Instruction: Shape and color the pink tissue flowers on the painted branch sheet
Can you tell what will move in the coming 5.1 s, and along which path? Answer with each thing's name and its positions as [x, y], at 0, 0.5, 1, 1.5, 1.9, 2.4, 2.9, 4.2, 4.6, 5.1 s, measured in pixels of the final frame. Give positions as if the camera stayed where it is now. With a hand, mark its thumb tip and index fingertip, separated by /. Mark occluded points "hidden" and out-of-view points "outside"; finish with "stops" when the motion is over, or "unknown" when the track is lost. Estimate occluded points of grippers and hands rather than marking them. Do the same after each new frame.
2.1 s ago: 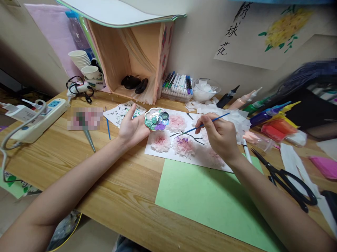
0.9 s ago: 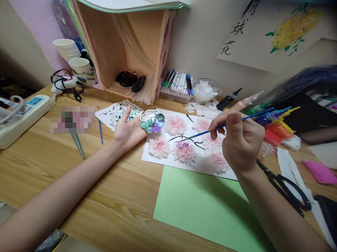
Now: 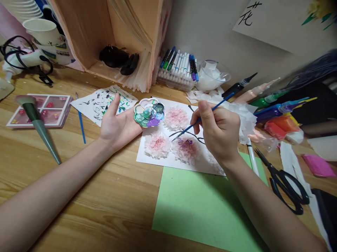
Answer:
right hand: [199, 101]/[192, 129] [201, 100]/[194, 129] [200, 100]/[193, 130] [205, 99]/[198, 130] [204, 100]/[199, 130] [201, 106]/[193, 131] [196, 112]/[189, 133] unknown

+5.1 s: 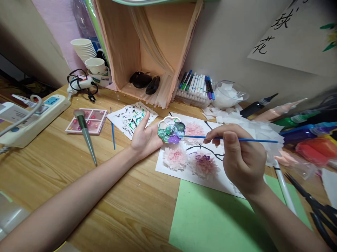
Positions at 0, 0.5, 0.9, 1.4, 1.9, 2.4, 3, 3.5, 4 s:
thin blue paintbrush: [224, 139] [225, 138] [232, 137] [233, 144] [220, 145] [219, 145] [217, 145] [218, 144] [258, 142]
right hand: [225, 133]/[210, 143] [226, 132]/[210, 142] [238, 129]/[214, 139] [232, 133]/[222, 154] [215, 138]/[211, 155] [215, 137]/[211, 155] [211, 138]/[208, 153] [213, 137]/[209, 152] [261, 132]/[229, 144]

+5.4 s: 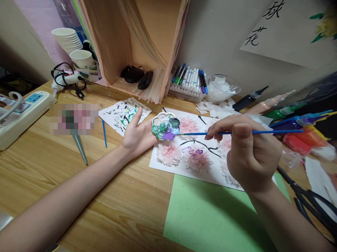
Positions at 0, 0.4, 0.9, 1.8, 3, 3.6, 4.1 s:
thin blue paintbrush: [234, 133] [286, 125] [238, 137] [220, 138] [243, 136] [233, 140] [252, 132]
left hand: [142, 106]/[171, 109] [142, 105]/[168, 109] [143, 105]/[165, 108] [143, 106]/[164, 107] [143, 106]/[165, 107] [143, 105]/[165, 107] [143, 105]/[168, 108]
right hand: [236, 125]/[209, 139] [326, 101]/[256, 131] [227, 128]/[219, 147] [209, 132]/[207, 146] [219, 133]/[213, 147] [218, 135]/[212, 149] [243, 124]/[221, 135]

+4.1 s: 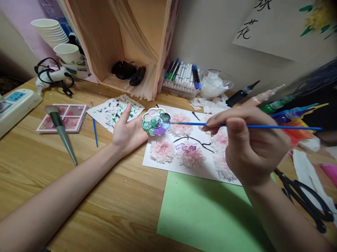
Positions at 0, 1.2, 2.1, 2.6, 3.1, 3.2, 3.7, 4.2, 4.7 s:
thin blue paintbrush: [240, 126] [234, 131] [222, 133] [232, 128] [250, 131] [241, 131] [216, 136] [217, 136] [219, 136]
right hand: [230, 119]/[210, 131] [232, 117]/[217, 141] [214, 123]/[207, 145] [234, 119]/[209, 133] [260, 119]/[220, 140] [244, 121]/[219, 143] [207, 129]/[202, 147] [210, 129]/[203, 148] [212, 128]/[205, 148]

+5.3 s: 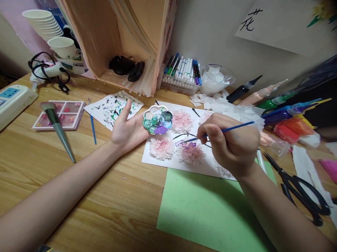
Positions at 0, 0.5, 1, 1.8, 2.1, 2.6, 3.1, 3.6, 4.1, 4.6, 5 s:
flower-shaped paint palette: [157, 120] [157, 119] [158, 120] [157, 119] [155, 117] [169, 128] [183, 145] [182, 144] [162, 129] stops
thin blue paintbrush: [216, 133] [216, 133] [217, 133] [212, 134] [306, 116] hidden [336, 200] [308, 174] [250, 171] [242, 174] [241, 174]
left hand: [134, 99]/[164, 102] [134, 99]/[163, 102] [133, 100]/[163, 102] [132, 98]/[162, 102] [128, 95]/[158, 99] [139, 106]/[174, 108] [151, 125]/[185, 118] [152, 123]/[186, 118] [129, 111]/[164, 106] [131, 110]/[167, 108] [132, 111]/[167, 109]

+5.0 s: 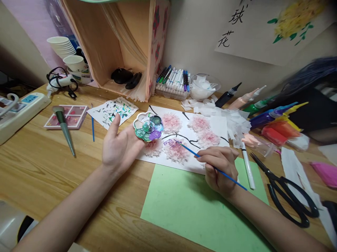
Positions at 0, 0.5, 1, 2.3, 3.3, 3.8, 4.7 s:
flower-shaped paint palette: [148, 127] [148, 127] [148, 126] [154, 133] [142, 121] [142, 122] [153, 131]
thin blue paintbrush: [211, 165] [214, 166] [212, 164] [205, 164] [221, 162] [215, 161] [206, 170]
left hand: [121, 112]/[152, 111] [121, 111]/[152, 110] [120, 111]/[152, 111] [131, 116]/[160, 114] [110, 104]/[146, 104] [113, 107]/[143, 102] [129, 114]/[159, 114]
right hand: [207, 164]/[197, 161] [209, 165]/[199, 162] [209, 163]/[200, 161] [205, 168]/[197, 162] [216, 163]/[204, 158] [211, 160]/[203, 157] [208, 175]/[194, 166]

